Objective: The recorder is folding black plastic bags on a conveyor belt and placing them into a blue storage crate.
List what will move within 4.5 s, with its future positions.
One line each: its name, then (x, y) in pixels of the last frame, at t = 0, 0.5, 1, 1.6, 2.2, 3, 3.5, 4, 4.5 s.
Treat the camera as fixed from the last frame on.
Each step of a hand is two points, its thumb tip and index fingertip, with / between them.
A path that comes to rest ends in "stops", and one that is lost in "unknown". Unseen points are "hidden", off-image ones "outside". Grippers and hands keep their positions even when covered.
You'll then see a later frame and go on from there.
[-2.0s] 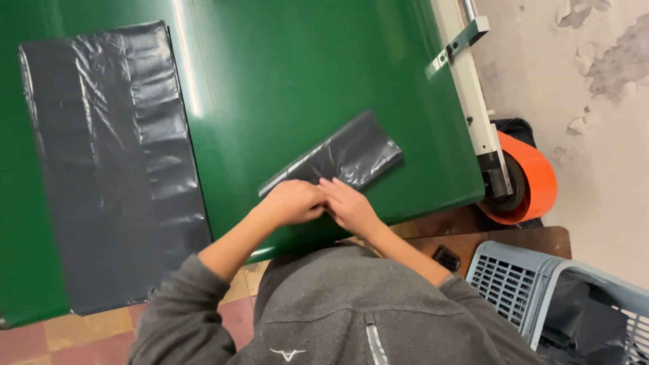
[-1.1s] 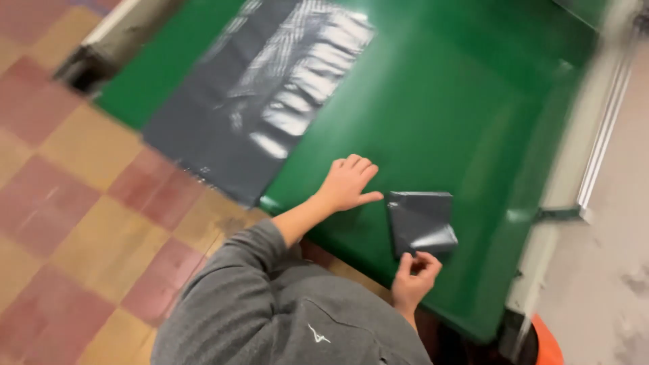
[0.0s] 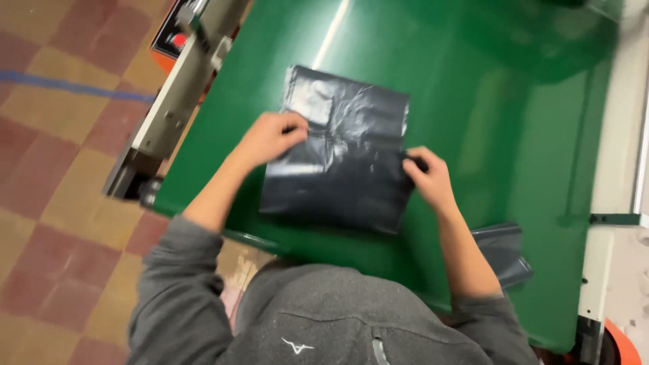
black plastic bag: (338, 150) (332, 147) (333, 151) (343, 169) (341, 170) (471, 249) (448, 238) outside outside
left hand: (304, 135)/(304, 130) (332, 83)/(328, 65) (274, 83)/(298, 97) (337, 164)/(331, 176) (352, 153)/(346, 142) (500, 240)/(492, 233) (521, 276)/(529, 268) outside outside
right hand: (405, 164)/(407, 159) (378, 106)/(388, 92) (379, 168)/(380, 161) (335, 199)/(332, 186) (358, 189)/(355, 192) (517, 273)/(540, 278) (548, 303)/(621, 312) outside outside

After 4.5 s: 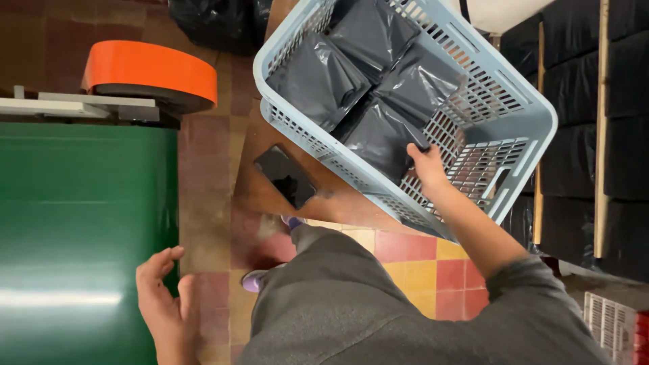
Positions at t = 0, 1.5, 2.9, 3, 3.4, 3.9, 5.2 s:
black plastic bag: hidden outside outside outside outside outside (26, 330)
left hand: (189, 272)/(168, 252) outside outside/(23, 309) outside/(35, 316) (48, 356)/(32, 358) (114, 338)/(110, 339) (75, 275)/(71, 280)
right hand: (410, 146)/(416, 143) (148, 316)/(90, 335) (23, 268)/(7, 277) (67, 266)/(51, 277) (105, 267)/(91, 279) (108, 320)/(72, 335) (91, 306)/(46, 300)

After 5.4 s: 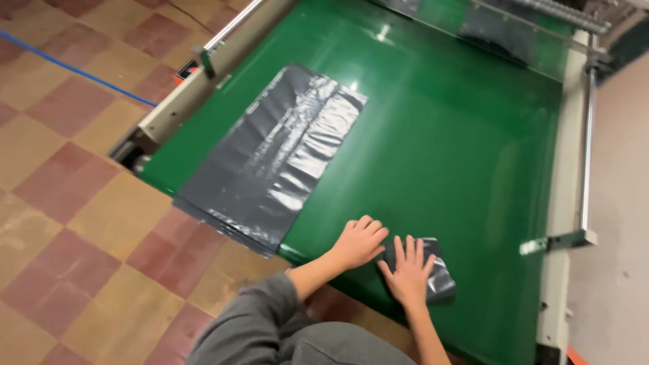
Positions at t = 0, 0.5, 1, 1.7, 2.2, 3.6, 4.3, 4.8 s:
black plastic bag: (426, 270) (370, 320) (370, 320) (370, 320) (370, 320) (370, 320) hidden hidden
black plastic bag: (274, 159) (274, 196) (271, 204) (282, 183) (270, 182) (292, 209) (393, 336) (379, 333)
left hand: (382, 250)/(384, 234) (222, 275)/(238, 235) (188, 267)/(189, 259) (284, 114)/(290, 105) (234, 106)/(265, 134) (292, 181)/(281, 172) (400, 312)/(393, 298) (388, 318)/(392, 303)
right hand: (380, 261)/(398, 236) (282, 314)/(270, 276) (289, 303)/(289, 295) (337, 169)/(351, 155) (296, 212)/(293, 202) (290, 231)/(293, 225) (395, 358)/outside (381, 356)/outside

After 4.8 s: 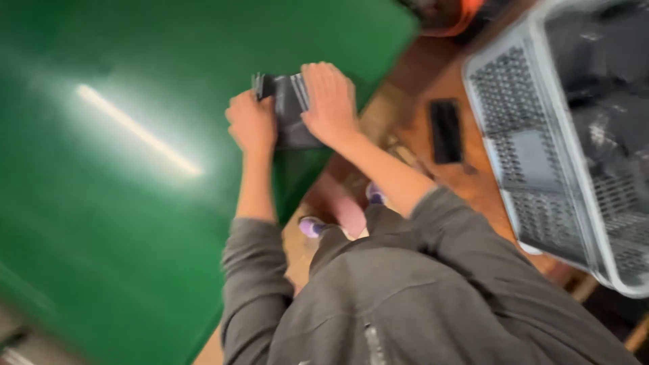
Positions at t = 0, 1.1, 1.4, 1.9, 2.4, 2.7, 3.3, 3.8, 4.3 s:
black plastic bag: (289, 112) (554, 135) (540, 136) hidden hidden hidden hidden hidden hidden
black plastic bag: hidden hidden hidden (176, 61) (217, 102) (191, 141) (228, 106) (241, 107) (238, 136)
left hand: (270, 100)/(252, 94) (409, 172)/(411, 152) (396, 175)/(393, 157) (372, 186)/(365, 171) (269, 192)/(268, 184) (278, 226)/(270, 221) (153, 115)/(156, 123) (169, 118)/(145, 118) (170, 182)/(206, 146)
right hand: (303, 116)/(308, 66) (588, 145)/(588, 137) (581, 155)/(593, 158) (521, 127)/(526, 107) (566, 83)/(571, 55) (357, 149)/(322, 130) (207, 30)/(203, 22) (234, 48)/(223, 35) (273, 104)/(262, 103)

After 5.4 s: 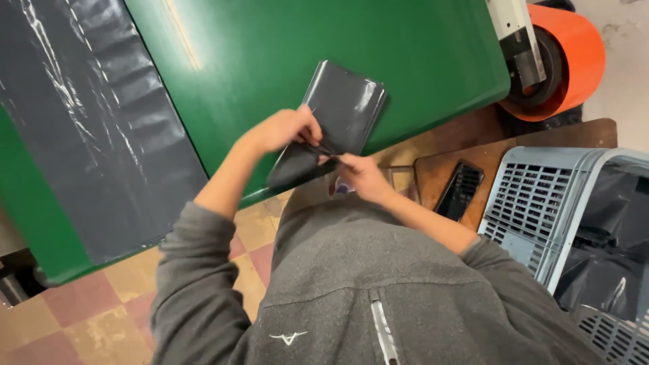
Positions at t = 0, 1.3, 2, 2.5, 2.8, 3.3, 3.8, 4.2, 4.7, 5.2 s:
black plastic bag: (333, 120) (311, 102) (311, 102) (311, 102) (311, 102) (311, 102) (311, 102) (311, 102) (311, 102) hidden
black plastic bag: (91, 117) (91, 128) (101, 77) (89, 70) (71, 66) (54, 108) (99, 111) (121, 105) (239, 117) (297, 106)
left hand: (309, 109)/(314, 138) (158, 226)/(136, 209) outside outside outside/(17, 46) outside (30, 109)/(54, 131) (63, 89)/(40, 90) (185, 117)/(177, 114) (279, 94)/(266, 93)
right hand: (342, 179)/(324, 168) (200, 215)/(168, 200) outside outside (62, 14)/outside (110, 126)/(90, 117) (101, 159)/(86, 148) (137, 116)/(133, 114) (252, 122)/(261, 120) (314, 108)/(334, 95)

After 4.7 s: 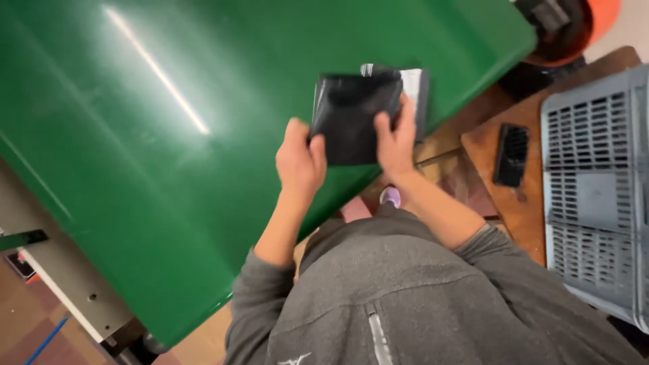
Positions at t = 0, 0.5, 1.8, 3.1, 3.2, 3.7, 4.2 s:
black plastic bag: (355, 118) (395, 89) (643, 109) hidden hidden hidden hidden
black plastic bag: hidden hidden hidden (116, 155) (116, 155) (188, 204) (143, 189)
left hand: (319, 133)/(310, 134) (373, 84)/(361, 89) (477, 155)/(471, 137) (334, 229)/(309, 215) (323, 241)/(289, 228) (288, 254)/(246, 236) (229, 271)/(222, 263)
right hand: (375, 115)/(379, 111) (414, 83)/(432, 60) outside (373, 251)/(362, 246) (356, 257)/(340, 250) (306, 233)/(270, 213) (297, 201)/(280, 203)

